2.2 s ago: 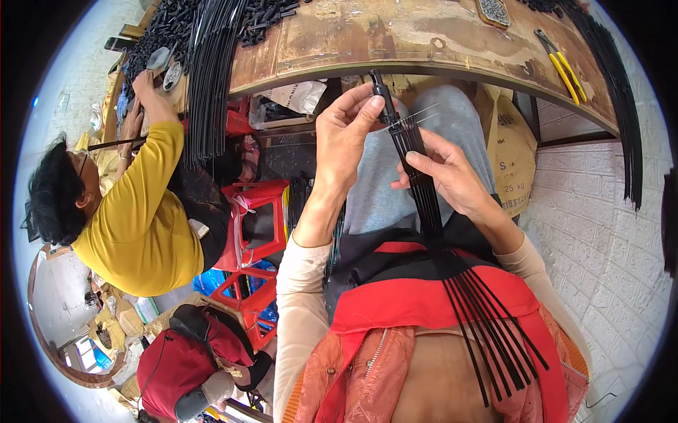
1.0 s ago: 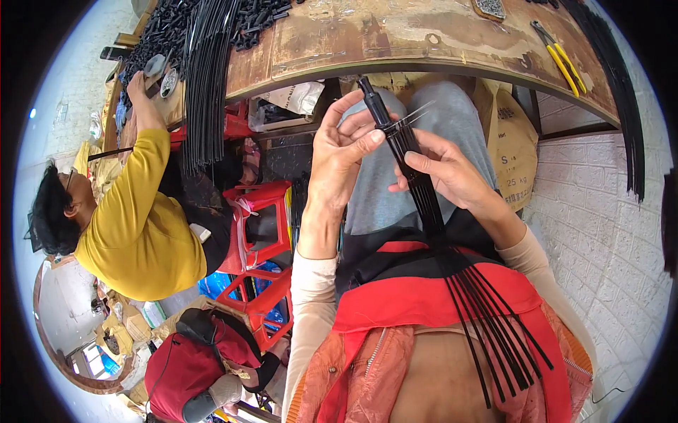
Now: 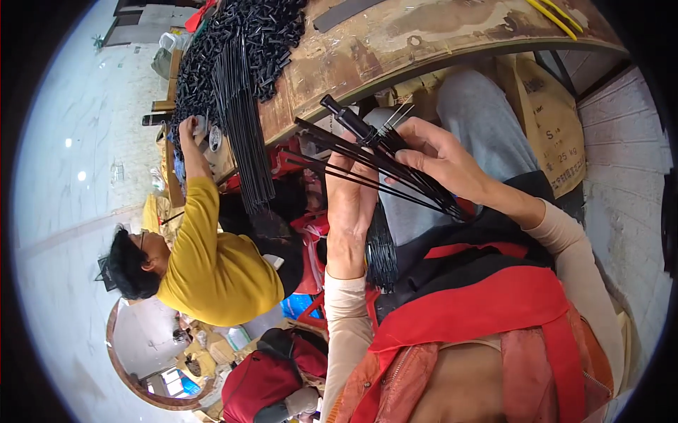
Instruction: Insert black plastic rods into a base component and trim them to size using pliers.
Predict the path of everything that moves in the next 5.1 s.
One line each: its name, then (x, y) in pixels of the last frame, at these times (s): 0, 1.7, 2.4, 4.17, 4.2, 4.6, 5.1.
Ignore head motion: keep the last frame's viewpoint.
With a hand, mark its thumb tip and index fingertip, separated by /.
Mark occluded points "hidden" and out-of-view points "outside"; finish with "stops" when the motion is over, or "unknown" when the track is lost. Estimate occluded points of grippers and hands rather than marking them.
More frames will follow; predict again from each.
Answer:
black rod bundle with tubular base: (392, 167) (393, 145) (377, 175) (382, 175) (382, 176) (372, 171) (382, 158)
left hand: (364, 156)/(358, 132) (347, 129)/(361, 115) (370, 149)/(361, 134) (386, 144)/(380, 135) (386, 144)/(380, 135) (383, 143)/(390, 136) (399, 136)/(407, 128)
right hand: (399, 156)/(392, 146) (395, 132)/(387, 128) (379, 155)/(379, 143) (392, 156)/(383, 137) (392, 156)/(383, 137) (397, 153)/(372, 163) (409, 150)/(383, 148)

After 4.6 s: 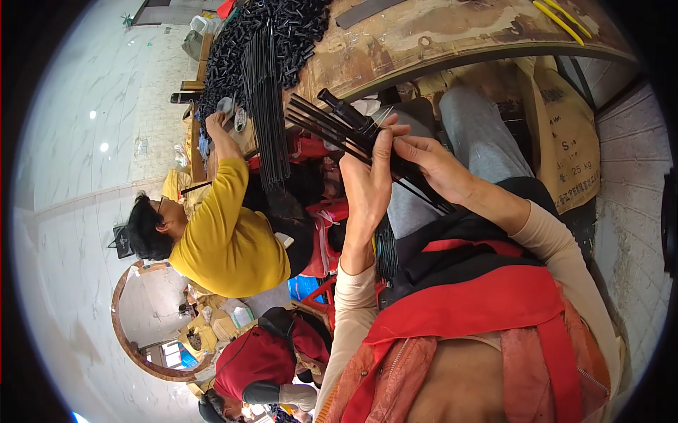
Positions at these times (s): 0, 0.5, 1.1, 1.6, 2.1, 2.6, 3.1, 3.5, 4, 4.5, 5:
black rod bundle with tubular base: (375, 155) (384, 144) (399, 133) (399, 133) (413, 156) (415, 149) (405, 140) (399, 142) (404, 150) (403, 154) (406, 148)
yellow-handled pliers: (559, 17) (559, 17) (541, 3) (482, 125) (484, 153) (477, 137) (476, 138) (464, 135) (469, 144) (469, 157) (470, 155)
left hand: (385, 129)/(394, 125) (400, 124)/(410, 118) (420, 128)/(418, 116) (425, 131)/(430, 112) (445, 158)/(452, 131) (440, 147)/(448, 114) (422, 133)/(439, 107) (413, 135)/(428, 105) (420, 146)/(440, 142) (418, 153)/(441, 154) (418, 146)/(440, 149)
right hand: (399, 141)/(378, 149) (410, 138)/(388, 135) (543, 18)/(552, 2) (489, 137)/(471, 118) (498, 170)/(473, 131) (525, 164)/(495, 128) (505, 159)/(488, 135) (489, 152)/(488, 131) (485, 154)/(494, 152) (474, 162)/(508, 190) (471, 161)/(502, 176)

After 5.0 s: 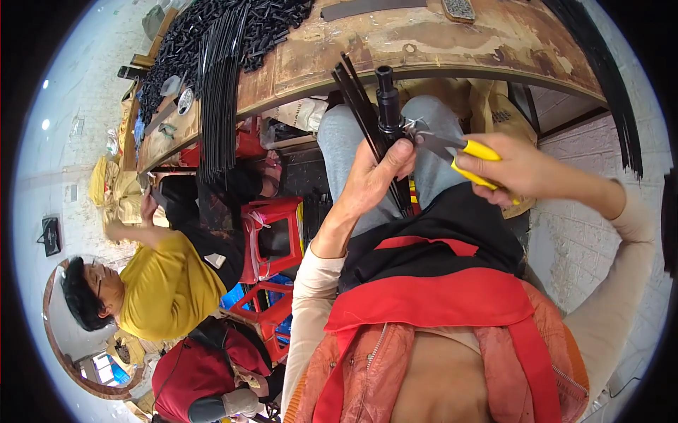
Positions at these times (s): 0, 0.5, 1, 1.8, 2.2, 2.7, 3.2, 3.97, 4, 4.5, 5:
black rod bundle with tubular base: (386, 144) (368, 135) (365, 135) (370, 136) (372, 136) (377, 135) (380, 133) (379, 136) (380, 138) (373, 142) (369, 144)
yellow-handled pliers: (461, 155) (440, 137) (446, 123) (442, 125) (445, 121) (452, 121) (454, 126) (465, 158) (466, 164) (449, 167) (449, 162)
left hand: (403, 142)/(418, 149) (386, 125)/(393, 129) (388, 130)/(389, 141) (396, 131)/(393, 144) (397, 129)/(392, 140) (404, 131)/(399, 141) (405, 128)/(402, 131) (410, 137)/(422, 120) (411, 142)/(425, 125) (399, 146)/(417, 122) (399, 147)/(415, 121)
right hand: (455, 162)/(476, 179) (439, 155)/(450, 158) (464, 134)/(434, 96) (459, 139)/(429, 97) (465, 133)/(436, 94) (468, 142)/(452, 97) (478, 156)/(459, 113) (482, 183)/(458, 157) (480, 197)/(457, 177) (456, 204)/(448, 184) (458, 205)/(440, 164)

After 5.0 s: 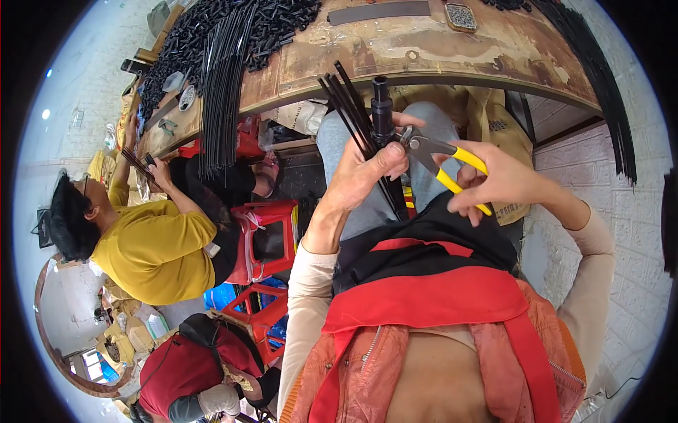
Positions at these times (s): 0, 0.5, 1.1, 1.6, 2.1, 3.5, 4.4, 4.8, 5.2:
black rod bundle with tubular base: (374, 144) (369, 145) (373, 141) (357, 124) (366, 110) (369, 156) (367, 153) stops
yellow-handled pliers: (449, 165) (444, 164) (443, 153) (462, 72) (455, 13) (444, 126) (416, 139) (411, 135) (422, 141)
left hand: (404, 148)/(419, 124) (397, 143)/(411, 124) (397, 141)/(399, 130) (371, 115)/(376, 96) (385, 102)/(395, 98) (356, 149)/(396, 120) (372, 144)/(399, 141) (363, 145)/(396, 142) (364, 144)/(395, 116)
right hand: (457, 207)/(440, 167) (466, 198)/(447, 158) (445, 171)/(451, 175) (466, 86)/(459, 69) (467, 20)/(465, 16) (412, 142)/(411, 129) (407, 139)/(403, 115) (406, 140)/(398, 117) (406, 142)/(398, 120)

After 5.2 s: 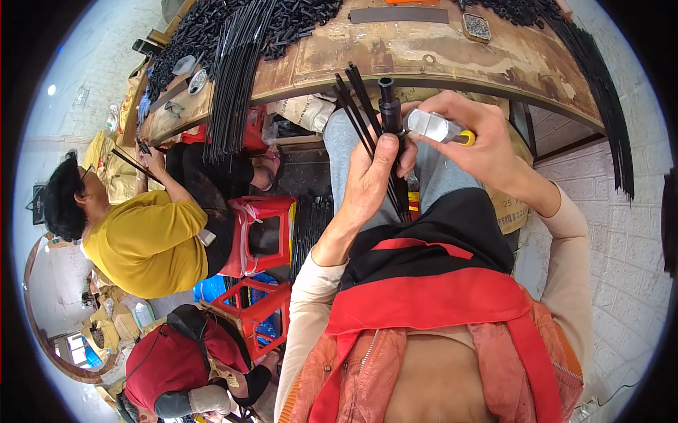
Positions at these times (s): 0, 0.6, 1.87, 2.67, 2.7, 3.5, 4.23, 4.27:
black rod bundle with tubular base: (381, 144) (375, 143) (382, 114) (402, 105) (418, 105) (385, 166) (427, 168) (427, 166)
yellow-handled pliers: (447, 131) (472, 162) (460, 117) (452, 51) stops
left hand: (387, 132)/(414, 112) (368, 124)/(412, 109) (376, 106)/(407, 110) (259, 118)/(286, 97) (289, 114)/(317, 96) (367, 142)/(363, 122) (423, 132)/(415, 133) (424, 131)/(417, 133)
right hand: (424, 137)/(419, 114) (460, 167)/(463, 168) (451, 139)/(453, 130) (471, 129)/(463, 93) (496, 120)/(495, 88) (382, 145)/(368, 123) (442, 145)/(441, 128) (445, 144)/(444, 128)

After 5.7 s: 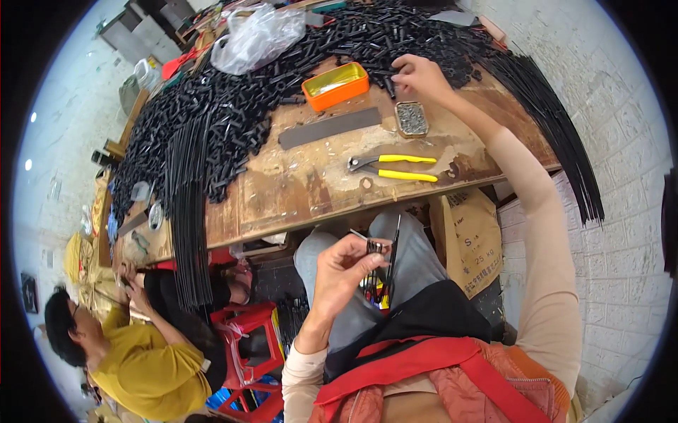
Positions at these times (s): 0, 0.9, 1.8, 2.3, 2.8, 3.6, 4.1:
black rod bundle with tubular base: (379, 270) (381, 304) (392, 312) (401, 323) (359, 322) (346, 298) (340, 307)
black plastic cap: hidden (395, 262) (403, 258) (418, 276) (330, 275) (300, 248) (287, 255)
left hand: (379, 258)/(377, 253) (392, 279)/(393, 256) (403, 277)/(400, 261) (406, 291)/(408, 278) (362, 292)/(327, 278) (312, 267)/(301, 233) (308, 263)/(290, 238)
right hand: (394, 82)/(391, 73) (408, 255)/(397, 249) (410, 274)/(413, 261) (426, 288)/(421, 273) (365, 283)/(353, 266) (338, 282)/(333, 276) (327, 286)/(328, 280)

